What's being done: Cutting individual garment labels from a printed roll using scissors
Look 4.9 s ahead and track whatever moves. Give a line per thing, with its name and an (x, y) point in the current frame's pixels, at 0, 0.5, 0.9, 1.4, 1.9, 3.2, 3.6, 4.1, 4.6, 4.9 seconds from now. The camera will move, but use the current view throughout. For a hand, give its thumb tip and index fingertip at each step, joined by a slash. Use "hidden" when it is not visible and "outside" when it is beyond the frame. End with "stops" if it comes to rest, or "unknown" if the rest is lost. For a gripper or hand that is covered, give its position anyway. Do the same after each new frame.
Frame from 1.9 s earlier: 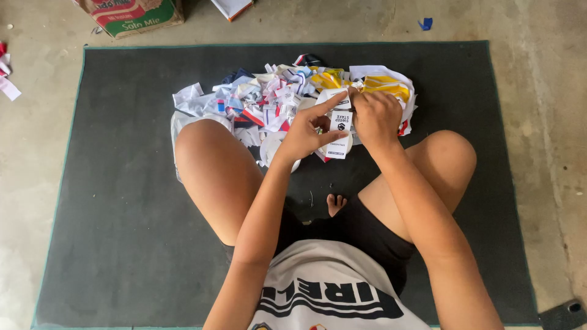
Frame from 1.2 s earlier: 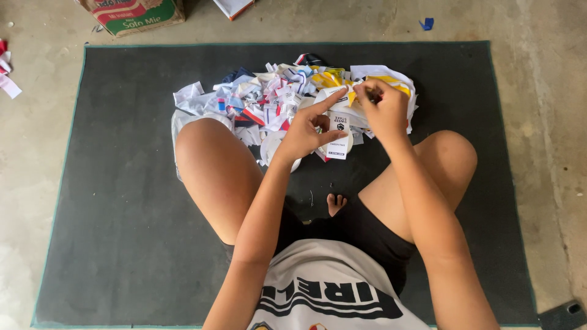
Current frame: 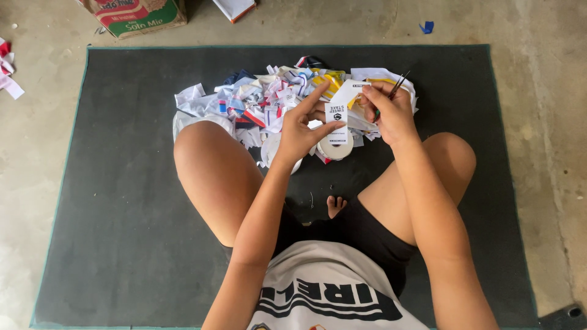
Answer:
black and red thread snips: (396, 88) (394, 90) (388, 94) (390, 95) (388, 95) (368, 95) (342, 118) (330, 132) (335, 140) (342, 133)
white printed label strip from roll: (348, 93) (339, 103) (337, 107) (341, 111) (344, 111) (331, 113) (317, 122) (302, 126) (299, 123) (297, 122)
left hand: (342, 127)/(326, 83) (306, 104)/(302, 101) (279, 147)/(278, 145) (268, 151)/(267, 149) (278, 153)/(279, 152) (310, 132)/(305, 114) (303, 120)/(309, 103) (281, 110)/(284, 92) (296, 121)/(279, 92) (291, 120)/(276, 92)
right hand: (365, 87)/(366, 89) (364, 87)/(365, 92) (360, 92)/(361, 97) (363, 94)/(364, 96) (363, 95)/(364, 98) (344, 98)/(346, 102) (326, 127)/(328, 128) (320, 143)/(323, 143) (324, 146)/(326, 144) (328, 138)/(328, 130)

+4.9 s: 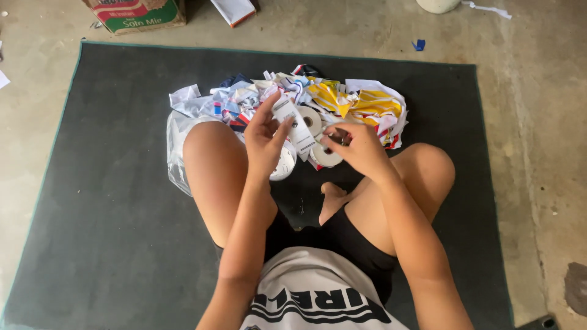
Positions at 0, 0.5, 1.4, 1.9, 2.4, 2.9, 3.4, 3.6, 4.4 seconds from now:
black and red thread snips: (338, 138) (359, 85) (358, 102) stops
white printed label strip from roll: (295, 125) (318, 88) (338, 110) stops
left hand: (289, 122)/(276, 94) (322, 85)/(320, 56) (341, 119)/(350, 79) (341, 121)/(353, 82) (341, 123)/(353, 82) stops
right hand: (324, 143)/(325, 135) (351, 86)/(355, 78) (355, 91)/(357, 94) (358, 88)/(356, 95) (358, 94)/(356, 91) (360, 94)/(355, 90) (358, 96)/(355, 93) (358, 94)/(356, 99) (356, 91)/(357, 101)

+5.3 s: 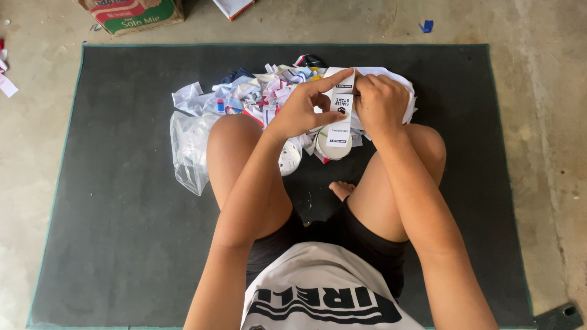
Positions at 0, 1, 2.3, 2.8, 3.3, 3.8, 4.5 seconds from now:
black and red thread snips: (356, 93) (356, 94) hidden (381, 79) (386, 82) (389, 82) (391, 82)
white printed label strip from roll: (340, 105) (342, 84) (339, 74) (344, 81) (335, 98) stops
left hand: (343, 118)/(350, 71) (344, 118)/(352, 72) (344, 112)/(347, 63) (341, 112)/(345, 67) (292, 120)/(291, 118) (274, 146)/(271, 143) (262, 148)/(261, 144)
right hand: (362, 85)/(361, 95) (364, 86)/(362, 94) (363, 74)/(358, 72) (354, 79)/(352, 81) (363, 83)/(363, 83) stops

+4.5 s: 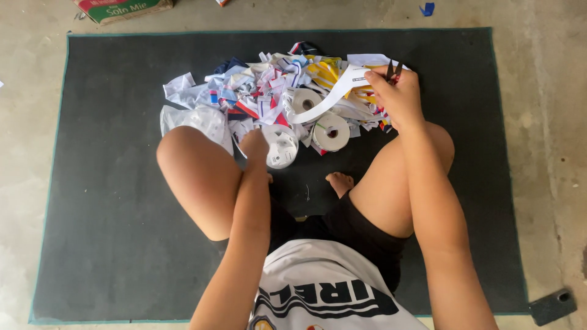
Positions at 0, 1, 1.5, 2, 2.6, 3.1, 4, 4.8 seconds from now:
black and red thread snips: (393, 73) (384, 73) (379, 92) (375, 83) (355, 97) (368, 90) (354, 81) (348, 83)
white printed label strip from roll: (338, 93) (332, 95) (341, 96) (334, 77) (318, 86) (321, 99) stops
left hand: (260, 142)/(258, 137) (298, 122)/(289, 113) (339, 115)/(326, 86) (346, 85)/(336, 45) (317, 93)/(307, 60) (320, 99)/(314, 65) (324, 106)/(322, 69) (323, 106)/(321, 68)
right hand: (366, 74)/(366, 74) (360, 76)/(361, 74) (354, 93)/(356, 89) (346, 86)/(344, 85) (333, 107)/(331, 105) (339, 92)/(339, 88) (342, 83)/(350, 69) (340, 86)/(340, 69)

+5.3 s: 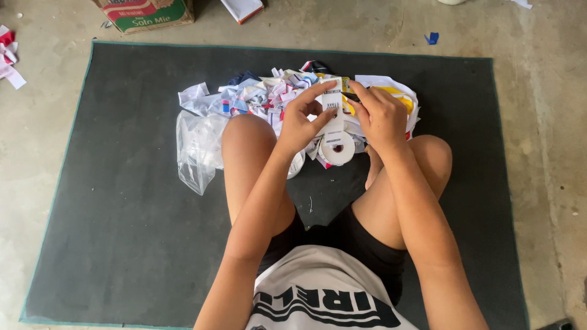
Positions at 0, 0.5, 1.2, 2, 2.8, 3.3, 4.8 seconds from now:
black and red thread snips: (351, 97) (343, 104) (341, 104) (345, 103) (363, 101) (357, 104) (350, 111)
white printed label strip from roll: (332, 110) (332, 112) (331, 112) (334, 112) (336, 108) (335, 114) (337, 122)
left hand: (333, 111)/(334, 83) (342, 107)/(340, 96) (341, 105)/(340, 99) (338, 103)/(338, 96) (332, 112)/(327, 81) (334, 113)/(330, 83) (341, 123)/(342, 89)
right hand: (350, 98)/(350, 82) (350, 102)/(345, 90) (349, 103)/(340, 86) (345, 103)/(343, 85) (359, 100)/(365, 87) (354, 100)/(356, 90) (355, 110)/(353, 104)

